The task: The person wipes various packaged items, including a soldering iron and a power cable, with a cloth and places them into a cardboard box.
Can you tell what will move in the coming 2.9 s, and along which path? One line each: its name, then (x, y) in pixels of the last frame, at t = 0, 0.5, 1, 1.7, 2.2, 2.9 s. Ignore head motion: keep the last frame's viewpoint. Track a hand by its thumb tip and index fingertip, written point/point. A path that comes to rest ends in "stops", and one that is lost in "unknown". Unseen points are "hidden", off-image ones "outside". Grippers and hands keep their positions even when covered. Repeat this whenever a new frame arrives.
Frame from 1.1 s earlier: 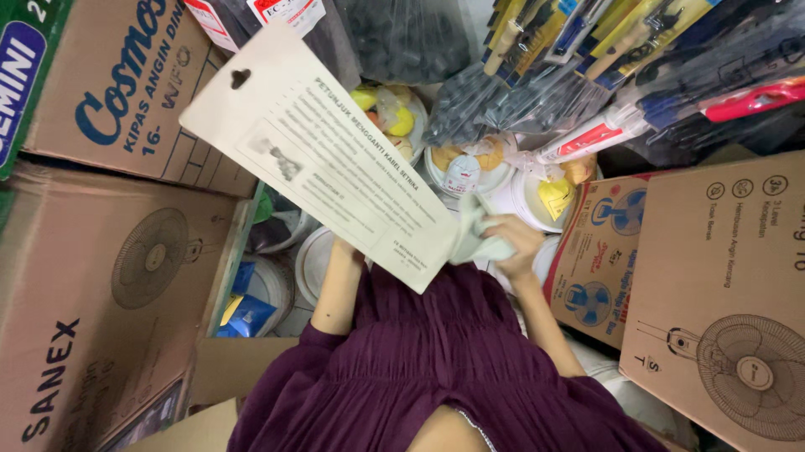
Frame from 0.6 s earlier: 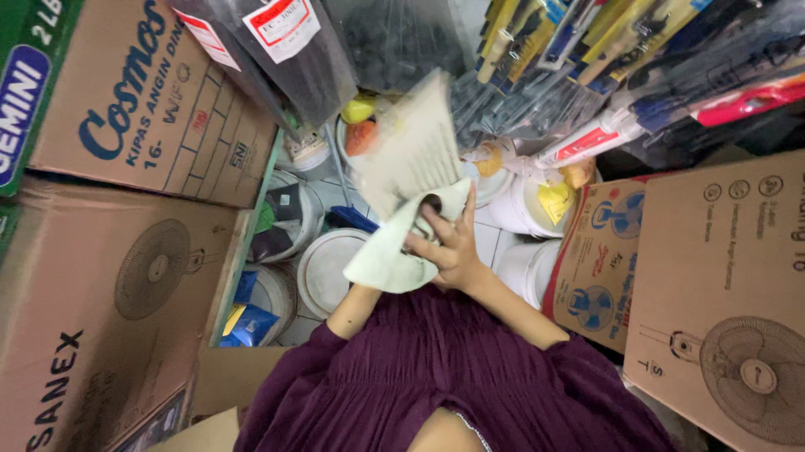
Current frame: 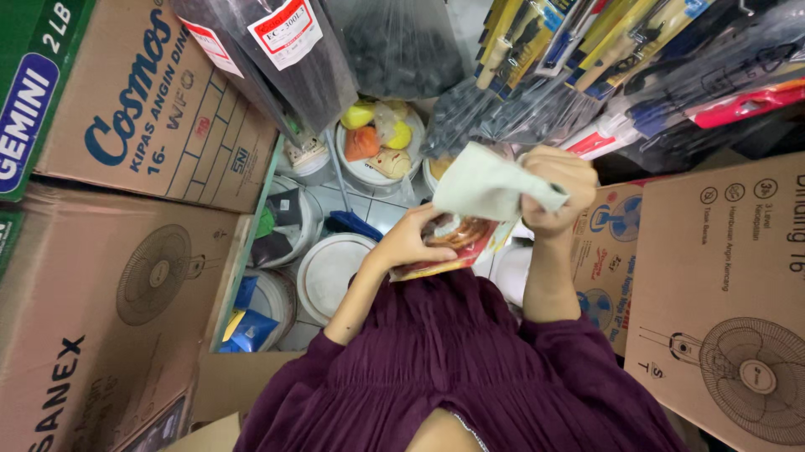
TRM power cable blister pack: (455, 236) (453, 186) (470, 173) (435, 44) outside outside
pale green cloth: (491, 185) (707, 177) (550, 163) (568, 48) outside outside
left hand: (456, 258)/(459, 205) (445, 221)/(419, 168) (466, 225)/(423, 179) (410, 9)/(411, 7) outside outside
right hand: (531, 177)/(531, 172) (719, 232)/(719, 160) (521, 167)/(520, 156) (573, 52)/(602, 40) outside outside

